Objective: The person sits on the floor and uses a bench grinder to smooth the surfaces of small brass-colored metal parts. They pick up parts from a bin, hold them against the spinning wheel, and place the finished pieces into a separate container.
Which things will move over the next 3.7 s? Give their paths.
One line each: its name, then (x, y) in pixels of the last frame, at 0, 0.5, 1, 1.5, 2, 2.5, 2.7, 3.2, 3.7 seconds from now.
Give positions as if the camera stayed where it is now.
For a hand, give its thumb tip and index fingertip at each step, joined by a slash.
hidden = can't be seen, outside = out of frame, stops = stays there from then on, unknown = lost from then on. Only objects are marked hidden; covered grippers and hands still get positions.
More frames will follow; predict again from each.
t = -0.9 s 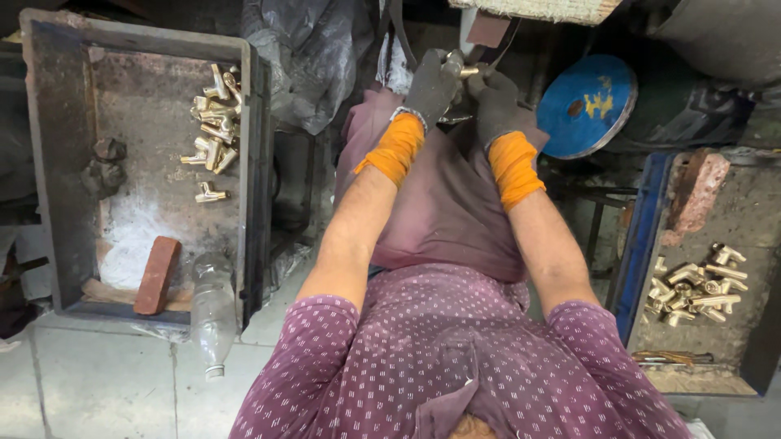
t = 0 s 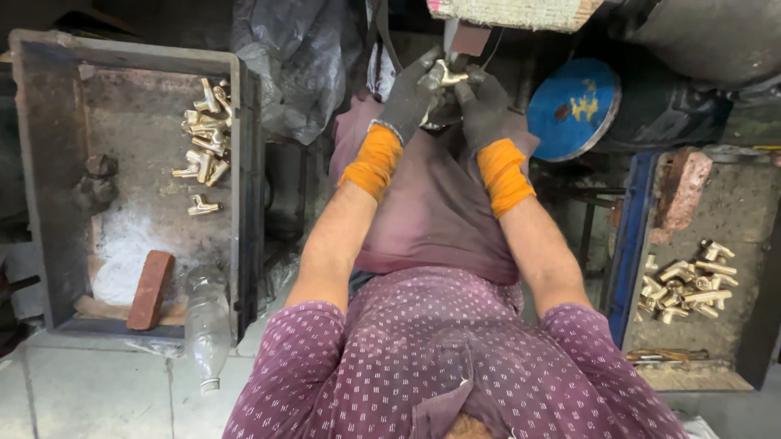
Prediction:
brass tap fitting: (449, 76) (450, 76) (447, 83) (451, 71) (447, 77) (452, 78) (455, 86) (481, 111) (480, 130)
left hand: (441, 67)/(442, 50) (443, 66)/(445, 58) (438, 66)/(441, 76) (439, 68)/(443, 46) (436, 64)/(440, 64) (438, 58)/(447, 79) (444, 74)/(449, 77) (448, 128)/(453, 99) (432, 117)/(437, 92)
right hand: (461, 85)/(466, 70) (461, 83)/(462, 76) (456, 86)/(456, 83) (464, 86)/(474, 65) (462, 80)/(469, 69) (470, 77)/(472, 72) (475, 81)/(474, 74) (474, 130)/(498, 90) (497, 143)/(485, 107)

